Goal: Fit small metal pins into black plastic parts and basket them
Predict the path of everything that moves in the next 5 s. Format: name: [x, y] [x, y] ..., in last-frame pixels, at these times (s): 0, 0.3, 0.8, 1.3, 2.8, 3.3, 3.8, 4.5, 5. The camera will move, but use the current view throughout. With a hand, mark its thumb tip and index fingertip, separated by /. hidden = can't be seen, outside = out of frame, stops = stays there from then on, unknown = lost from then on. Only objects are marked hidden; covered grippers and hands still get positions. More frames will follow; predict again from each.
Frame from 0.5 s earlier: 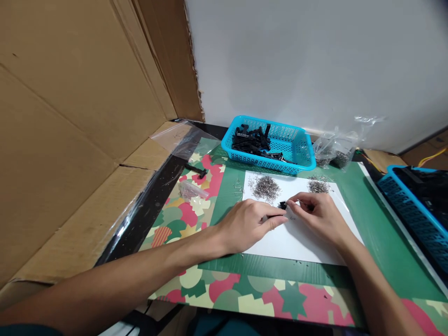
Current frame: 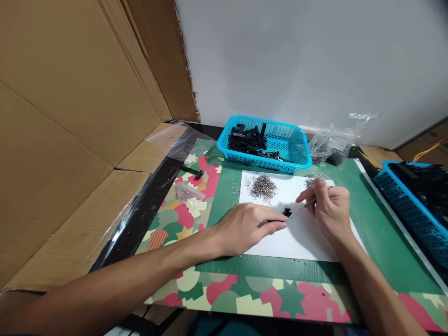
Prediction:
black plastic part: [284, 214] [285, 213] [286, 214] [275, 198] hidden hidden hidden hidden hidden
thin metal rod tool: [308, 203] [308, 201] [307, 196] [307, 191] hidden hidden hidden hidden hidden
left hand: [285, 227]/[290, 222] [283, 225]/[288, 221] [283, 227]/[287, 220] [276, 207]/[276, 191] [268, 194]/[265, 200] [264, 195]/[265, 206] [262, 206]/[269, 217] [256, 220]/[266, 229] [259, 191]/[260, 174]
right hand: [315, 175]/[298, 202] [300, 177]/[297, 210] [293, 177]/[296, 211] [323, 172]/[296, 193] outside outside [327, 157]/[320, 158] [276, 157]/[279, 151] [285, 182]/[285, 183]

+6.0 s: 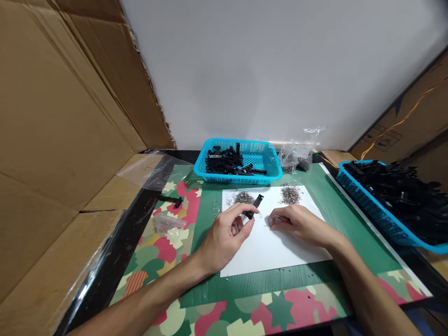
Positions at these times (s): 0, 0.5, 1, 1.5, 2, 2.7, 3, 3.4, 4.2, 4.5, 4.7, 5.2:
black plastic part: [255, 205] [255, 207] [254, 205] [253, 205] [250, 202] [255, 211] [256, 211] [258, 211] [261, 219] [265, 221] [266, 230] [263, 241]
thin metal rod tool: hidden hidden hidden hidden hidden [277, 244] [276, 243] [278, 237] [290, 227] [295, 224] [294, 225] hidden
left hand: [255, 221]/[259, 215] [256, 221]/[259, 219] [258, 225]/[262, 224] [257, 222]/[256, 228] [253, 218]/[257, 223] [263, 229]/[257, 216] [262, 226]/[257, 217] [259, 226]/[258, 215] [260, 224]/[258, 211] [259, 229]/[254, 224] [260, 237]/[258, 233] [264, 246]/[261, 247]
right hand: [274, 225]/[273, 230] [272, 224]/[270, 225] [268, 220]/[271, 225] [258, 221]/[258, 228] [260, 218]/[259, 223] [268, 226]/[259, 231] [270, 227]/[257, 230] [266, 225]/[257, 229] [266, 221]/[260, 224] [279, 210]/[270, 209] [309, 199]/[281, 205] [267, 208]/[275, 242]

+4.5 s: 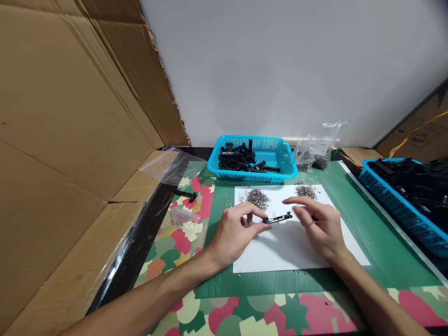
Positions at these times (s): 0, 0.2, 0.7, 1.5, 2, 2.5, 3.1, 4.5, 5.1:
black plastic part: [278, 218] [279, 227] [276, 239] [273, 236] [263, 202] [261, 197] [261, 194] [266, 200] [266, 201]
thin metal rod tool: [311, 223] [311, 224] hidden hidden [304, 199] hidden hidden [318, 192] hidden
left hand: [271, 226]/[266, 220] [273, 234]/[270, 230] [277, 243]/[274, 244] [268, 234]/[273, 244] [259, 204]/[253, 203] [259, 206]/[262, 203] [260, 211]/[268, 212] [261, 219]/[272, 219] [270, 216]/[275, 217]
right hand: [294, 207]/[284, 206] [329, 198]/[296, 202] [282, 205]/[289, 240] [268, 209]/[287, 239] [313, 182]/[296, 200] [298, 192]/[301, 201] [296, 202]/[296, 206] [302, 188]/[305, 194] [276, 212]/[276, 215]

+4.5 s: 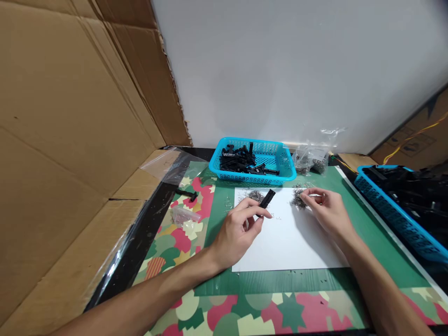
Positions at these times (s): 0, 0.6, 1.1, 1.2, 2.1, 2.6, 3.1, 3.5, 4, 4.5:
black plastic part: [265, 202] [265, 202] [263, 200] [264, 200] [272, 223] [273, 224] [273, 226] [273, 224] [280, 230] [282, 231]
left hand: [260, 219]/[271, 220] [269, 217]/[273, 218] [266, 213]/[269, 219] [266, 213]/[269, 218] [271, 230]/[271, 219] [271, 235]/[272, 238] [269, 234]/[271, 239] [271, 233]/[270, 238] [270, 238]/[275, 243] [271, 240]/[276, 247]
right hand: [300, 191]/[302, 197] [274, 213]/[274, 216] [273, 213]/[272, 216] [273, 213]/[271, 216] [286, 210]/[289, 216] [280, 221]/[281, 227] [278, 219]/[279, 225] [281, 205]/[282, 222] [299, 191]/[292, 227] [291, 191]/[292, 228]

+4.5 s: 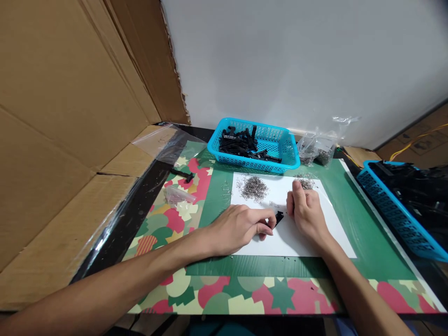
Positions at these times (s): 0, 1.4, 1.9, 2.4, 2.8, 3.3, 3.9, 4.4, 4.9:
black plastic part: [278, 218] [344, 174] outside hidden hidden hidden hidden hidden hidden
black plastic part: hidden hidden hidden hidden hidden hidden [267, 186] [264, 200] [256, 198]
right hand: [293, 179]/[289, 216] [371, 161]/[368, 190] outside outside/[444, 178] [289, 147]/[290, 152] [265, 153]/[268, 144] [280, 189]/[276, 190] [293, 182]/[290, 185] [289, 188]/[283, 190]

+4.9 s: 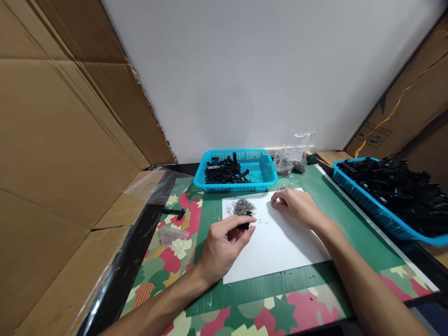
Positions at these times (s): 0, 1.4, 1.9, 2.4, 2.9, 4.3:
black plastic part: [245, 222] [246, 211] [256, 224] [257, 225] stops
left hand: [253, 227]/[255, 222] [248, 221]/[249, 214] [254, 229]/[261, 221] [257, 232]/[263, 222] [261, 234]/[264, 221] [257, 230]/[263, 221]
right hand: [278, 204]/[274, 206] [256, 210]/[259, 214] [267, 215]/[270, 220] [267, 218]/[268, 222] [269, 219]/[269, 222] [277, 190]/[267, 210]

